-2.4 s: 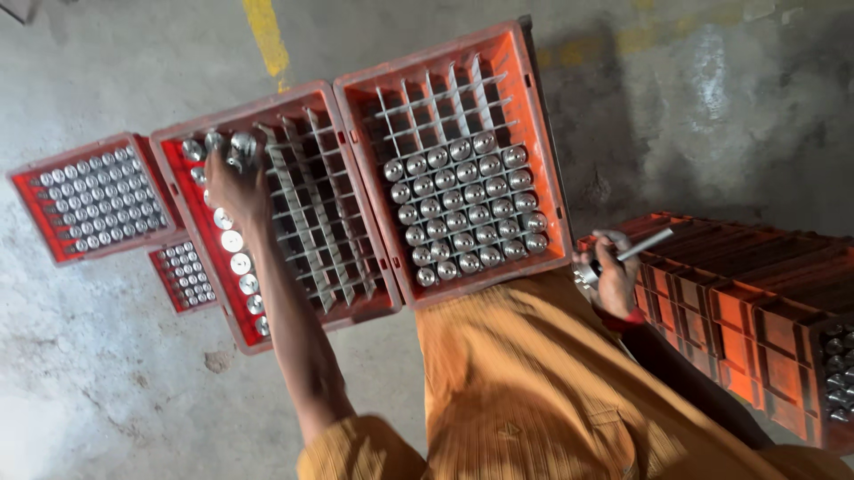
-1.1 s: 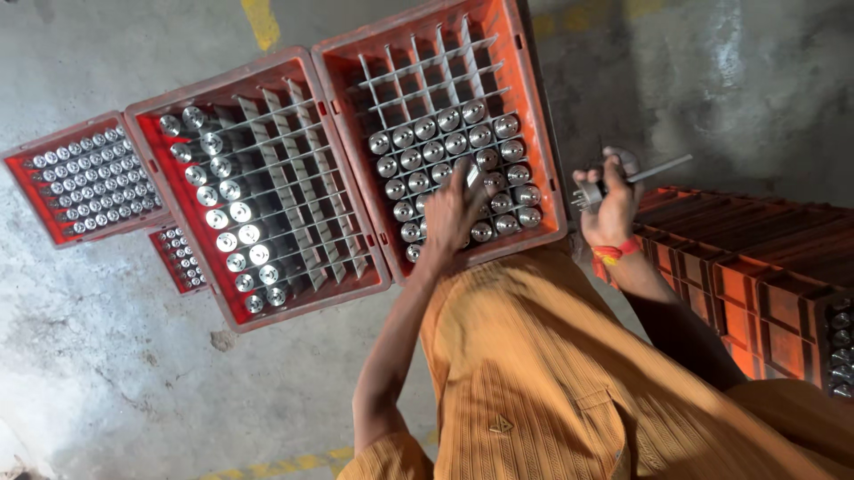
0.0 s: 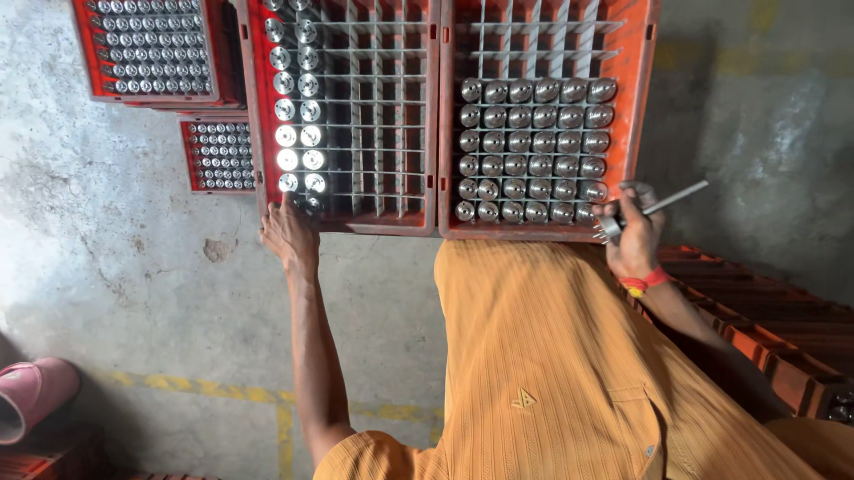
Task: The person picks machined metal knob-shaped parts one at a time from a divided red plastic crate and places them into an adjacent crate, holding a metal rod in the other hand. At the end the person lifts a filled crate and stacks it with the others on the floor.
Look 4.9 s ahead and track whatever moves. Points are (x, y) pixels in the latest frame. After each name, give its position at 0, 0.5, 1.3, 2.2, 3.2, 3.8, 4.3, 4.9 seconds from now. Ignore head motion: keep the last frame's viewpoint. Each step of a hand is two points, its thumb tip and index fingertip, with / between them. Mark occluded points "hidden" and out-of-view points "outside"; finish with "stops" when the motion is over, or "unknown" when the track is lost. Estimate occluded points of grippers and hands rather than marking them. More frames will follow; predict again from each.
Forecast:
metal rod tool with pronged head: (640, 215) (633, 230) (630, 205) (625, 214) (669, 234) (641, 239) (625, 213) (644, 216)
machined metal cylinder: (315, 204) (310, 210) (566, 230) (571, 234) (471, 62) stops
machined metal cylinder: (290, 209) (290, 209) (290, 209) (290, 209) (290, 209) (275, 228) (524, 239) (574, 233)
left hand: (316, 216)/(288, 195) (314, 224)/(291, 218) (570, 246)/(562, 218) (578, 255)/(565, 229) (308, 210)/(278, 195) (279, 244)/(250, 237) (540, 246)/(522, 221) (577, 256)/(569, 223)
right hand: (625, 191)/(623, 186) (617, 210)/(614, 205) (618, 178)/(612, 176) (615, 187)/(611, 182) (661, 209)/(659, 204) (631, 216)/(627, 212) (608, 190)/(603, 187) (638, 187)/(632, 183)

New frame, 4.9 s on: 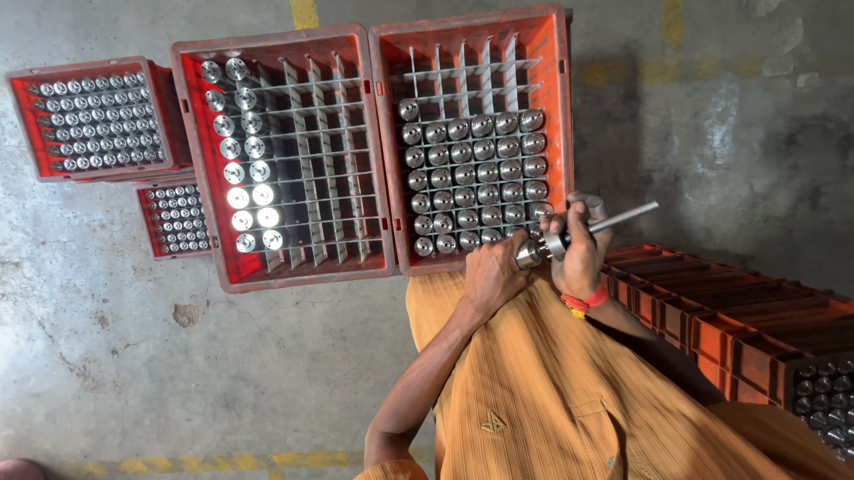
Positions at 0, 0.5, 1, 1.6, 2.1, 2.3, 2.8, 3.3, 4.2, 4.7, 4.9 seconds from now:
metal rod tool with pronged head: (590, 229) (577, 228) (622, 236) (604, 252) (584, 230) (595, 248) (569, 222) (571, 230) (636, 204) (637, 224) (643, 210)
machined metal cylinder: (530, 253) (533, 256) (425, 123) (432, 107) stops
machined metal cylinder: (272, 240) (272, 240) (272, 240) (272, 240) (272, 240) (269, 256) (487, 257) (514, 248) (454, 120) (457, 105) (457, 105)
left hand: (537, 274)/(524, 244) (545, 272)/(528, 246) (435, 135)/(408, 103) (374, 232)/(358, 205) (293, 245)/(271, 229) (281, 266)/(248, 264) (506, 270)/(486, 243) (529, 268)/(511, 244) (445, 147)/(438, 108) (348, 220)/(347, 187) (267, 236)/(237, 232)
right hand: (580, 203)/(574, 201) (557, 210)/(553, 208) (620, 213)/(614, 209) (592, 233)/(586, 228) (568, 216)/(564, 212) (579, 231)/(574, 227) (551, 204)/(544, 202) (562, 206)/(556, 202) (634, 178)/(630, 175) (635, 199)/(626, 196) (639, 184)/(633, 180)

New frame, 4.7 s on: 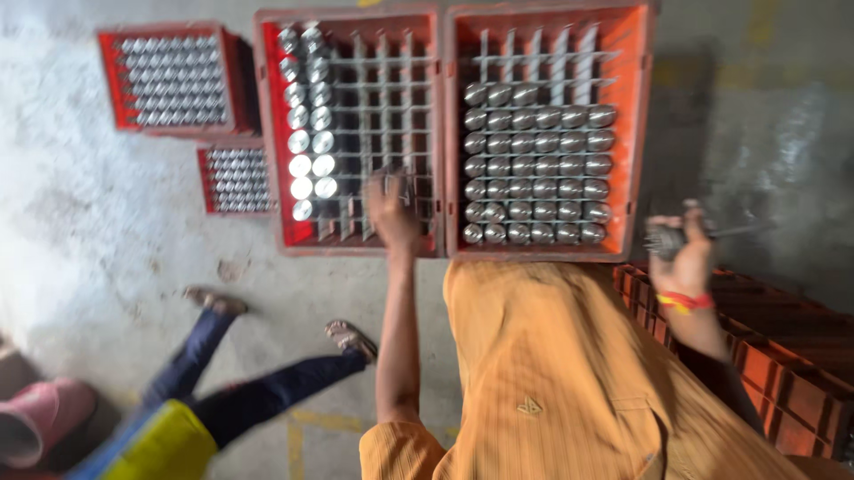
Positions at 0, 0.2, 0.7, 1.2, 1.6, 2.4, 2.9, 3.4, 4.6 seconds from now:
metal rod tool with pronged head: (697, 236) (706, 223) (644, 245) (628, 219) (624, 224) (665, 244) (657, 226) (625, 241) (682, 242)
machined metal cylinder: (303, 209) (303, 209) (306, 244) (563, 243) (572, 254) (546, 78) stops
machined metal cylinder: (326, 187) (326, 187) (326, 187) (326, 187) (326, 187) (326, 187) (328, 185) (433, 214) (576, 89)
left hand: (397, 198)/(401, 166) (318, 206)/(290, 199) (320, 260)/(294, 234) (562, 255)/(554, 238) (580, 276)/(568, 248) (504, 152)/(513, 125) (336, 190)/(320, 179) (462, 212)/(451, 216) (551, 103)/(596, 64)
right hand: (699, 210)/(689, 205) (706, 194)/(699, 190) (629, 226)/(626, 220) (618, 192)/(610, 189) (606, 204)/(600, 201) (662, 220)/(658, 215) (646, 208)/(639, 204) (610, 223)/(605, 217) (683, 217)/(678, 213)

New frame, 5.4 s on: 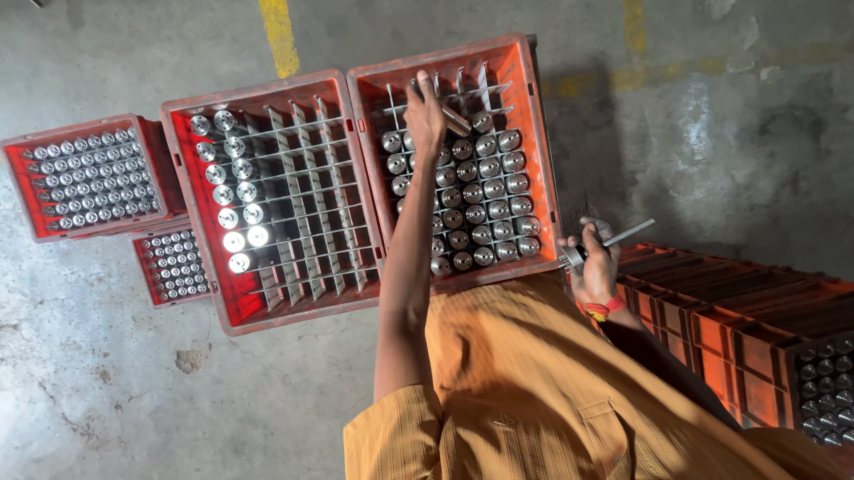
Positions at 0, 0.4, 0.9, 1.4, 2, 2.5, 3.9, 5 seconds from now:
metal rod tool with pronged head: (600, 245) (607, 245) (588, 234) (565, 239) (565, 231) (606, 235) (573, 242) (614, 218)
machined metal cylinder: (239, 263) (239, 263) (240, 263) (448, 260) (522, 267) (506, 117) stops
machined metal cylinder: (258, 236) (258, 236) (258, 236) (258, 236) (258, 236) (258, 236) (295, 258) (394, 148)
left hand: (419, 68)/(406, 79) (369, 167)/(353, 168) (258, 263)/(228, 255) (455, 258)/(441, 239) (540, 290)/(523, 267) (479, 140)/(504, 92) (308, 243)/(292, 241) (414, 166)/(385, 130)
right hand: (589, 225)/(584, 222) (596, 226)/(594, 224) (574, 216)/(570, 213) (547, 221)/(543, 218) (548, 217)/(544, 214) (599, 214)/(594, 210) (555, 228)/(551, 223) (609, 194)/(603, 192)

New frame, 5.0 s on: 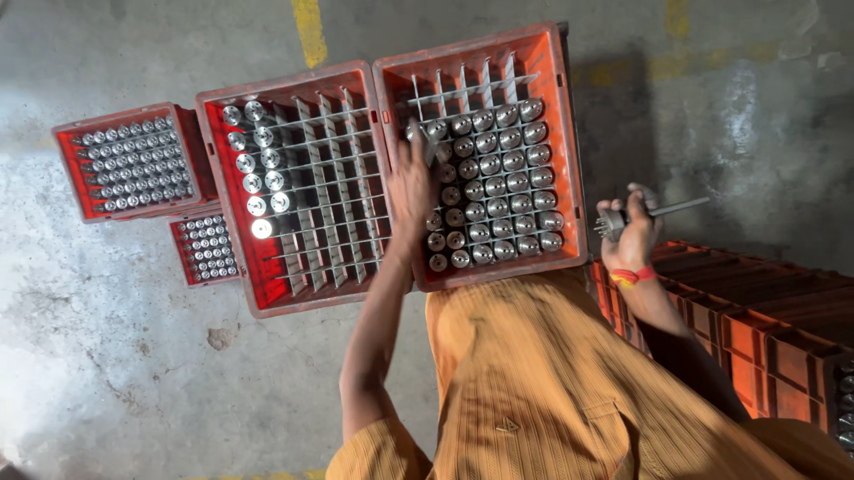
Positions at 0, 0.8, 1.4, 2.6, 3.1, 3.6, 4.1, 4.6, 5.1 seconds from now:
metal rod tool with pronged head: (643, 215) (626, 231) (587, 240) (631, 227) (632, 239) (614, 248) (574, 216) (585, 223) (631, 228)
machined metal cylinder: (419, 139) (411, 110) stops
machined metal cylinder: (262, 228) (262, 228) (415, 242) (403, 86) stops
machined metal cylinder: (279, 201) (279, 201) (279, 201) (279, 201) (279, 201) (280, 233) (518, 251) (524, 257) (432, 109)
left hand: (438, 157)/(411, 121) (281, 230)/(253, 219) (434, 241)/(434, 241) (393, 115)/(399, 66) (307, 205)/(282, 198) (289, 238)/(266, 231) (527, 262)/(519, 247) (538, 277)/(527, 248) (412, 126)/(425, 92)
right hand: (639, 189)/(633, 188) (616, 210)/(610, 208) (574, 220)/(570, 217) (625, 203)/(621, 201) (620, 216)/(618, 215) (599, 225)/(595, 223) (557, 196)/(551, 195) (573, 202)/(569, 201) (625, 204)/(622, 201)

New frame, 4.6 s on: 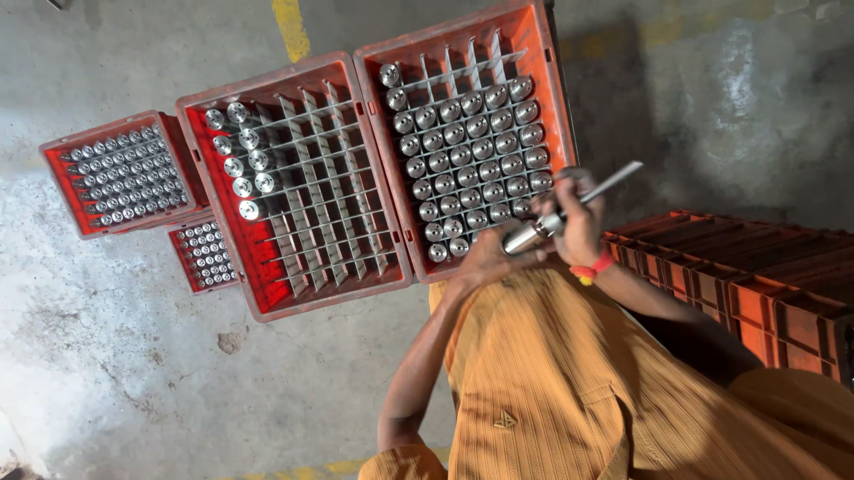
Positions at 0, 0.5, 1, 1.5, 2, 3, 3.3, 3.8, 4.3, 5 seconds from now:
metal rod tool with pronged head: (582, 200) (630, 201) (642, 217) (631, 236) (610, 197) (649, 197) (616, 208) (626, 219) (619, 231) (574, 214)
machined metal cylinder: (523, 239) (418, 94) stops
machined metal cylinder: (250, 209) (250, 209) (250, 224) (250, 240) (546, 229) (452, 138) (410, 65) stops
machined metal cylinder: (264, 181) (264, 181) (264, 181) (264, 181) (264, 181) (264, 181) (264, 181) (264, 181) (260, 216) (532, 238)
left hand: (539, 258)/(525, 229) (399, 114)/(409, 78) (264, 202)/(244, 180) (259, 247)/(243, 235) (549, 238)/(542, 216) (457, 147)/(458, 113) (396, 89)/(412, 53) (280, 176)/(247, 172) (271, 227)/(252, 211) (547, 252)/(533, 230)
right hand: (569, 179)/(565, 179) (622, 178)/(619, 175) (630, 192)/(626, 190) (615, 216)/(610, 212) (593, 177)/(588, 175) (640, 171)/(638, 170) (605, 187)/(601, 183) (612, 198)/(608, 195) (604, 208)/(599, 205) (550, 192)/(544, 192)

